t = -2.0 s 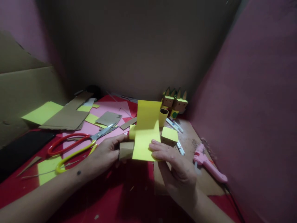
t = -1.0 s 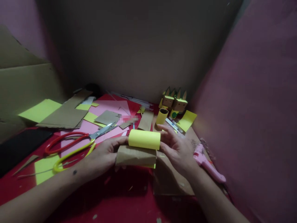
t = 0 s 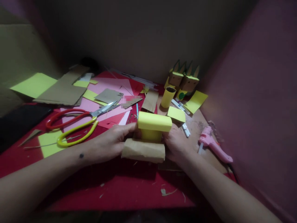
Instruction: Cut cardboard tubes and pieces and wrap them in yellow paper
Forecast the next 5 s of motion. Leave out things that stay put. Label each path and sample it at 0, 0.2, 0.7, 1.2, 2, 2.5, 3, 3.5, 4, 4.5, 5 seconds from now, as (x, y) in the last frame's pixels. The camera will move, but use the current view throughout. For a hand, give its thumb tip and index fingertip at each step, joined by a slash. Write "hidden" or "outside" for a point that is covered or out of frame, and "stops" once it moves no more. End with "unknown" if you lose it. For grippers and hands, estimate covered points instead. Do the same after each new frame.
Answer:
curled yellow paper: (154, 125) (152, 126) (152, 127) (143, 121) (149, 124) (162, 131) (202, 100) (195, 101) stops
brown cardboard tube: (144, 151) (143, 153) (143, 151) (139, 141) (140, 146) (136, 160) (137, 152) (141, 134) (138, 136) (139, 143) (139, 150)
left hand: (141, 146)/(147, 140) (141, 148)/(145, 143) (142, 149)/(150, 131) (137, 141)/(145, 121) (140, 142)/(147, 126) (139, 153)/(134, 145) (133, 146)/(133, 139) (136, 133)/(133, 129) (132, 136)/(133, 132) (133, 140)/(140, 137) (138, 146)/(143, 143)
right hand: (148, 119)/(141, 121) (147, 122)/(140, 122) (149, 126)/(141, 121) (151, 140)/(140, 121) (151, 138)/(148, 123) (168, 121)/(164, 129) (207, 104)/(209, 95) (165, 136)/(151, 123) (157, 139)/(145, 129) (155, 141)/(142, 135) (156, 147)/(142, 140)

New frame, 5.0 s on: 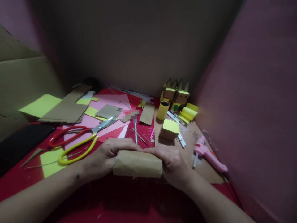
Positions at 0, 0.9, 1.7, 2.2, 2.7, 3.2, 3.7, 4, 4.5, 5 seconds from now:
brown cardboard tube: (138, 164) (136, 179) (137, 168) (143, 160) (144, 156) (144, 156) (142, 154) (142, 153) (146, 145) (139, 134)
left hand: (137, 160)/(141, 157) (133, 181)/(145, 163) (140, 167)/(146, 155) (134, 156)/(140, 153) (136, 151)/(141, 146) (139, 152)/(137, 153) (134, 155)/(140, 148) (135, 157)/(139, 155) (137, 152)/(138, 153) (133, 137)/(133, 144)
right hand: (153, 160)/(141, 153) (150, 168)/(139, 172) (145, 163)/(140, 159) (144, 164)/(140, 151) (146, 155)/(139, 150) (145, 155)/(138, 150) (142, 154)/(136, 149) (142, 154)/(138, 150) (147, 147)/(141, 149) (158, 139)/(156, 140)

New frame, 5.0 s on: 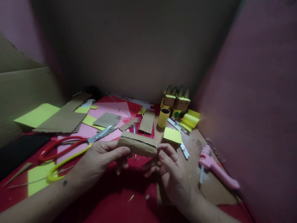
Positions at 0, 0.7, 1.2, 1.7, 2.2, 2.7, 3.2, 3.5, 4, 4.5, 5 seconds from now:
brown cardboard tube: (138, 145) (139, 148) (140, 150) (138, 154) (135, 155) (137, 170) (141, 164) (146, 173) (144, 174) (145, 167) (143, 170)
left hand: (132, 149)/(132, 157) (135, 154)/(138, 156) (132, 147)/(135, 153) (142, 164)/(145, 153) (135, 157)/(138, 153) (134, 158)/(132, 156) (141, 176)/(148, 160) (141, 191)/(150, 167) (143, 194)/(151, 164) (141, 178)/(146, 154) (137, 162)/(140, 154)
right hand: (159, 151)/(157, 152) (148, 162)/(145, 152) (147, 162)/(142, 163) (139, 169)/(137, 155) (144, 162)/(140, 166) (145, 164)/(145, 156) (127, 190)/(135, 154) (122, 199)/(142, 142) (127, 191)/(138, 144) (134, 189)/(134, 158) (131, 200)/(133, 161)

